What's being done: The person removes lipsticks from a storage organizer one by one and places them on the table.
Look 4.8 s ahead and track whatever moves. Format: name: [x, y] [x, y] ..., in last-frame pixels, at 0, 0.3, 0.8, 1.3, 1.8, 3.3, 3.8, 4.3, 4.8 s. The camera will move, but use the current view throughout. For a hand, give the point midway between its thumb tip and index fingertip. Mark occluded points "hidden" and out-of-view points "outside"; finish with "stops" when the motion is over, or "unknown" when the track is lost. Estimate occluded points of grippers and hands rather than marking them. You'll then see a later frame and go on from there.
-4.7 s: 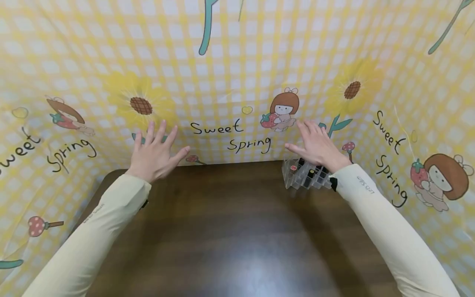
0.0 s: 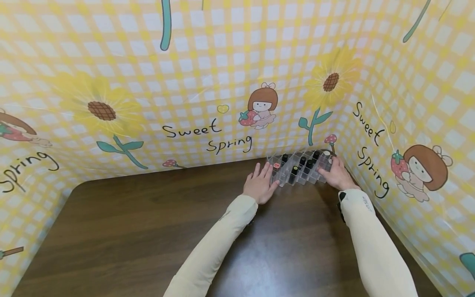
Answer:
clear plastic lipstick organizer: [299, 167] [299, 167] [299, 168] [298, 168] [295, 170] [288, 175] [285, 175] [284, 176] [281, 177]
lipstick with white round top: [330, 161] [331, 161] [330, 161] [329, 162] hidden [320, 169] [317, 171] [318, 171] [314, 172]
right hand: [317, 162] [317, 162] [317, 162] [317, 162] [314, 164] [305, 168] [303, 168] [302, 168] [298, 170]

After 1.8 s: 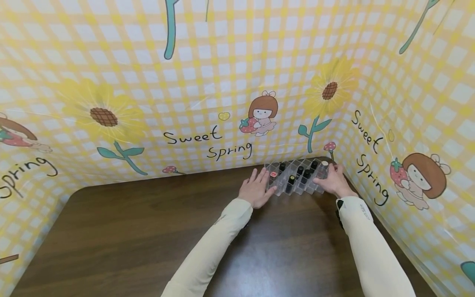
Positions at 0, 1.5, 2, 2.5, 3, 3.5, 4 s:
clear plastic lipstick organizer: [295, 177] [288, 182] [285, 181] [284, 182] [281, 183] [276, 184] [270, 186]
lipstick with white round top: hidden [320, 176] [317, 177] [317, 177] [314, 179] [309, 180] [302, 182]
left hand: [264, 178] [257, 177] stops
right hand: [313, 170] [305, 175] [303, 175] [302, 175] [298, 177] [293, 177] [287, 180]

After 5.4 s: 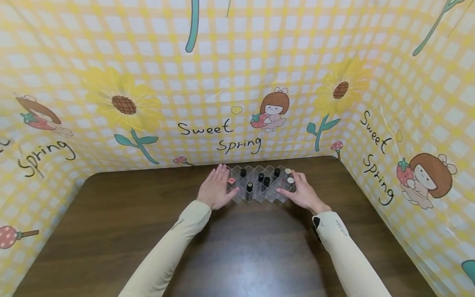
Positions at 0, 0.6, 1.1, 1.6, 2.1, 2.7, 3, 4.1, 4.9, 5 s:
clear plastic lipstick organizer: [259, 184] [250, 184] [241, 185] [235, 185] [232, 187] stops
lipstick with white round top: [290, 181] [281, 181] [272, 181] [266, 182] [263, 183] stops
left hand: [226, 178] [216, 178] [207, 180] unknown
right hand: [277, 178] [267, 178] [259, 178] [252, 179] [249, 179] [246, 180] [246, 180] [247, 180] [251, 183] [250, 184]

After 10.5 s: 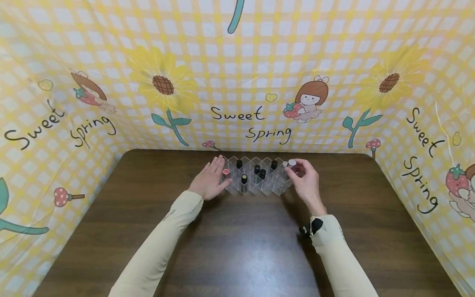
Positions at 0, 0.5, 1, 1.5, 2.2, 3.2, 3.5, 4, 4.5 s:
lipstick with white round top: [292, 165] [290, 165] [289, 165] [286, 166] [278, 167] [256, 178] [250, 181] [242, 186] [235, 192]
right hand: [280, 165] [278, 166] [278, 167] [274, 167] [266, 168] [245, 180] [239, 183] [232, 187] [225, 193]

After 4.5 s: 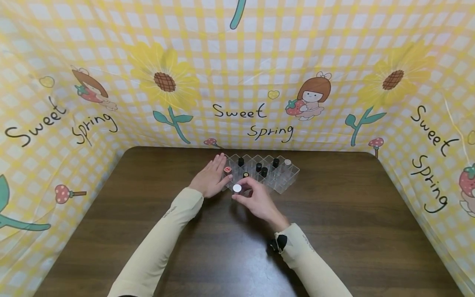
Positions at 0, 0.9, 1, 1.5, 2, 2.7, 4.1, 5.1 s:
lipstick with white round top: [237, 190] [230, 196] [230, 197] [227, 199] stops
right hand: [226, 191] [220, 197] [220, 198] [218, 200] [217, 201] [216, 202] [222, 198] [240, 176]

